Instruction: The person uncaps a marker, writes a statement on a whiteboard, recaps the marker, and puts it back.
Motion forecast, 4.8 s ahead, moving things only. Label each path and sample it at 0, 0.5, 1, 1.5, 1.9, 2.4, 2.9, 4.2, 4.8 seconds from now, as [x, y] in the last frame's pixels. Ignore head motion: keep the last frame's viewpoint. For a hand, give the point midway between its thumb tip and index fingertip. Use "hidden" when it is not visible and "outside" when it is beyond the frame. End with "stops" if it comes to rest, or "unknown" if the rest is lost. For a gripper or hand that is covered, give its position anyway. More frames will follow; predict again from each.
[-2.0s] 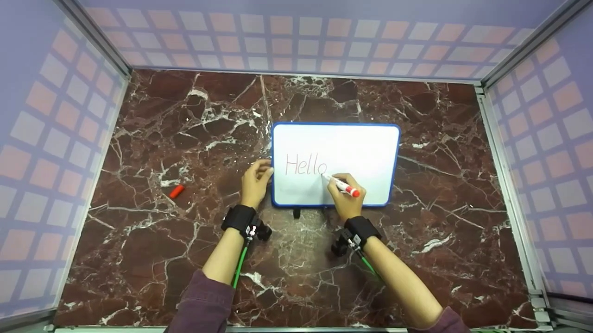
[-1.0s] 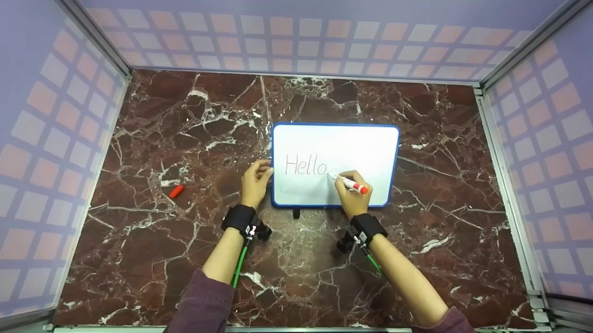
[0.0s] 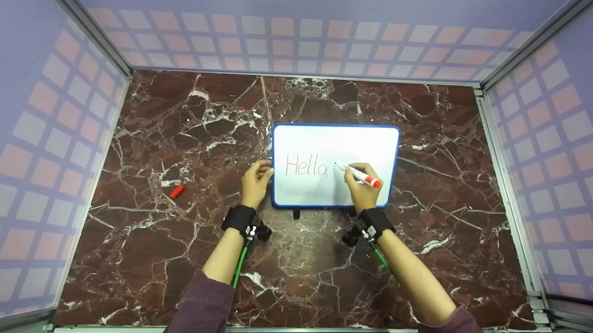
white marker with red end: [360, 176] [355, 177] [353, 181] [354, 184] [359, 178] [359, 184] [359, 186] [367, 186] [365, 181]
right hand: [344, 165] [341, 166] [339, 170] [341, 173] [345, 168] [345, 173] [347, 175] [353, 174] [352, 170]

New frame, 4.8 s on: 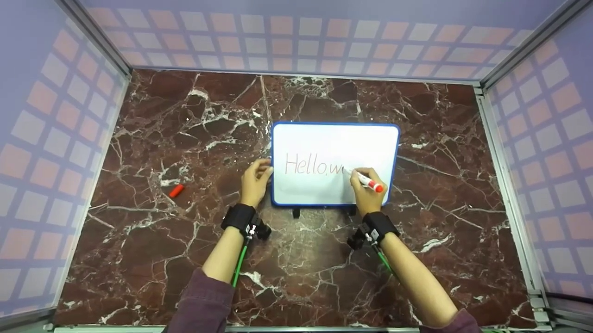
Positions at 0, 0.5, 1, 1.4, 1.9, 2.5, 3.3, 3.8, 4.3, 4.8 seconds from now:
white marker with red end: [365, 179] [371, 180] [369, 185] [366, 186] [370, 182] [373, 179] [372, 186] [373, 183] [376, 180] [379, 179]
right hand: [352, 168] [358, 168] [357, 174] [353, 175] [356, 171] [360, 168] [360, 175] [361, 173] [363, 169] [366, 167]

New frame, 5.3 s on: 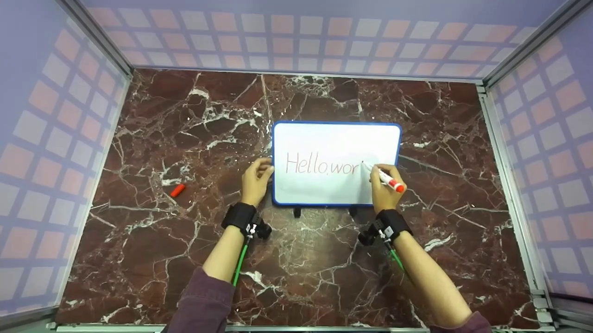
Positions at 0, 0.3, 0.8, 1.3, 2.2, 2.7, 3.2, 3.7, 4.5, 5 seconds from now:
right hand: [372, 164] [372, 161] [371, 160] [370, 168] [373, 174] [381, 170] [379, 169] [376, 169] [377, 175] [380, 169]

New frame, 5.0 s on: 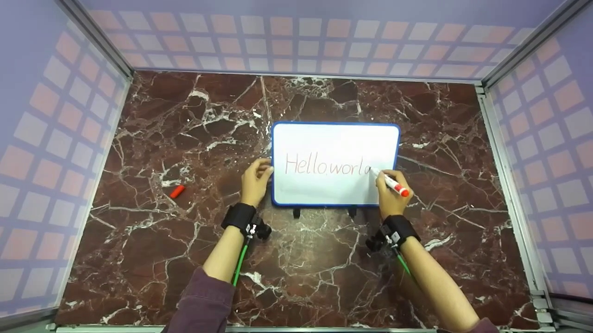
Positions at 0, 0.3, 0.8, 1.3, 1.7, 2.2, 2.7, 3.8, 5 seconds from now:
white marker with red end: [391, 182] [391, 178] [391, 176] [390, 184] [391, 187] [395, 188] [403, 179] [399, 181] [405, 185]
right hand: [379, 169] [380, 165] [379, 163] [380, 170] [378, 175] [383, 175] [390, 165] [387, 169] [392, 173]

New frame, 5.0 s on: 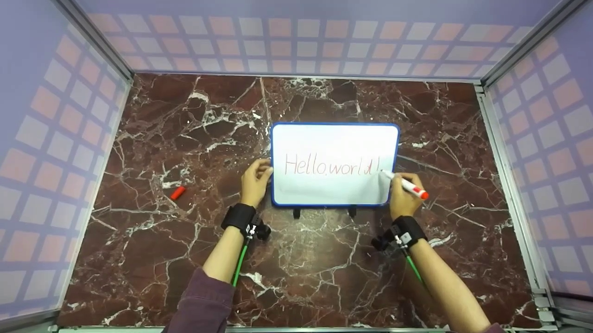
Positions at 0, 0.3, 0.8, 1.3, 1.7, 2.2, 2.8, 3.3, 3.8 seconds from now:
white marker with red end: [405, 184] [415, 182] [418, 180] [424, 182] [420, 182] [419, 183] [414, 173] [398, 168] [375, 172]
red marker cap: [178, 192] [178, 192] [178, 192] [178, 192] [178, 192] [181, 194] [214, 166] [262, 161] [294, 169]
left hand: [269, 160] [268, 160] [242, 154] [199, 166] [177, 180] [179, 189] [216, 161] [265, 156] [295, 165]
right hand: [392, 172] [400, 168] [406, 166] [411, 166] [408, 168] [409, 168] [405, 162] [396, 158] [375, 163]

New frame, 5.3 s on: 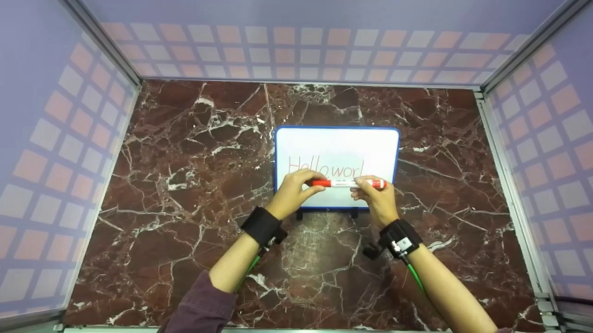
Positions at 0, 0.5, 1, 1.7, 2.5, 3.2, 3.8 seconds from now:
white marker with red end: [352, 183] [352, 182] [350, 183] [348, 186] [346, 207] [328, 227] [324, 236]
red marker cap: [321, 183] [320, 181] [319, 183] [320, 179] [320, 203] [305, 226] [303, 236]
left hand: [323, 181] [323, 179] [322, 180] [321, 177] [255, 145] [235, 153] [234, 155]
right hand: [354, 177] [352, 175] [349, 176] [345, 184] [343, 205] [328, 223] [324, 232]

